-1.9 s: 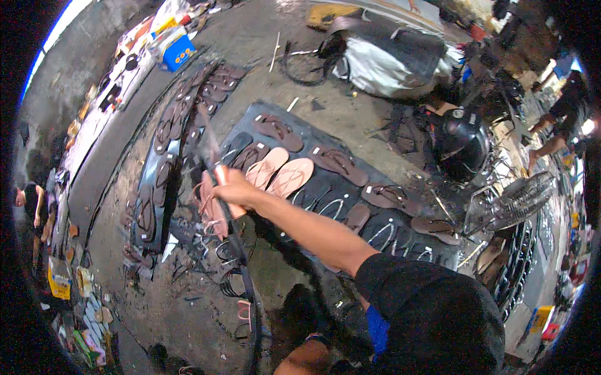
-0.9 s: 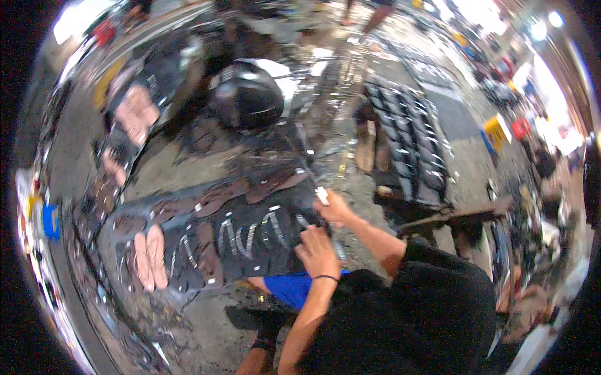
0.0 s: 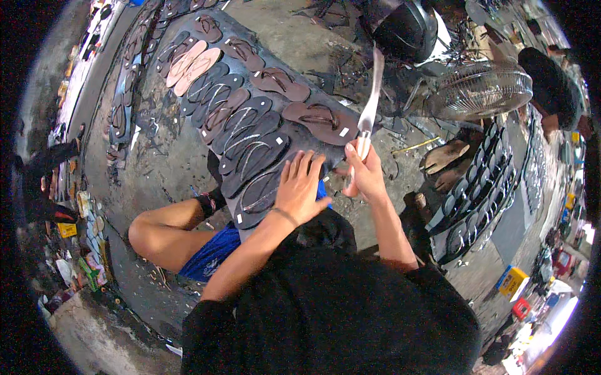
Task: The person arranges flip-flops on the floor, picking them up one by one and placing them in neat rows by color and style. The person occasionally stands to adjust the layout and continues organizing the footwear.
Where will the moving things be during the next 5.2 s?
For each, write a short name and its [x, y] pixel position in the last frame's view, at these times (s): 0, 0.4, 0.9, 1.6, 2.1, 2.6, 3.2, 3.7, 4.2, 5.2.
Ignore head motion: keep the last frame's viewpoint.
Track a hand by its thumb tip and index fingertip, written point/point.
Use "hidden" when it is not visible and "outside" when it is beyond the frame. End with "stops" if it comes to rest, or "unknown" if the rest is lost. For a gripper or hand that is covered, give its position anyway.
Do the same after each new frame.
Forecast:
long knife with wooden handle: [366, 124] [350, 193] hidden hidden hidden hidden hidden hidden hidden [157, 34]
wide rubber strip with black and pink flip-flops: [225, 117] [230, 118] [230, 114] [226, 105] [210, 95] [160, 125] [221, 145] [218, 146] [207, 156] [170, 122]
left hand: [321, 191]/[319, 158] [313, 175]/[310, 166] [300, 165]/[295, 162] [281, 161]/[276, 158] [242, 178]/[232, 175] [86, 113]/[75, 103] [229, 131]/[227, 121] [218, 143]/[216, 126] [203, 156]/[204, 136] [148, 213]/[142, 199]
right hand: [349, 149]/[353, 147] [353, 218]/[360, 209] [316, 160]/[314, 151] [294, 121]/[293, 116] [257, 88]/[257, 85] [257, 108]/[257, 103] [268, 120]/[271, 114] [252, 94]/[253, 96] [222, 74]/[224, 79] [156, 51]/[163, 42]

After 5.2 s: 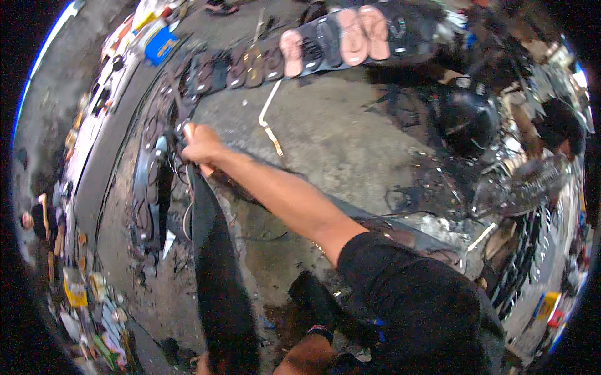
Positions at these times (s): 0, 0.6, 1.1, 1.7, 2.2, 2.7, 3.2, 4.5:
long knife with wooden handle: [186, 124] [436, 215] [446, 247] [458, 86] [427, 211] [435, 227] [445, 251] [445, 251]
wide rubber strip with black and pink flip-flops: [211, 244] [303, 80] stops
narrow rubber strip with brown flip-flops: [366, 223] [320, 214] [303, 208] [305, 44] stops
left hand: [216, 363]/[204, 350] [243, 194]/[239, 185] [196, 151]/[200, 145] [267, 185]/[274, 180] outside outside [270, 356]/[254, 337] outside/[232, 374]
right hand: [187, 151]/[195, 137] [410, 230]/[417, 218] [412, 259]/[422, 246] [440, 113]/[437, 98] [423, 211]/[430, 203] [427, 242]/[428, 242] [483, 275]/[481, 276] [521, 261]/[518, 261]

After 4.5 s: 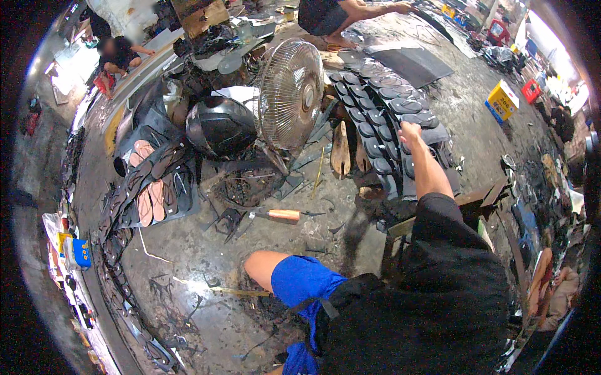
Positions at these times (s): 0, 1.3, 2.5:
right hand: [407, 123]/[407, 126] [407, 129]/[406, 130] [335, 224]/[353, 218]

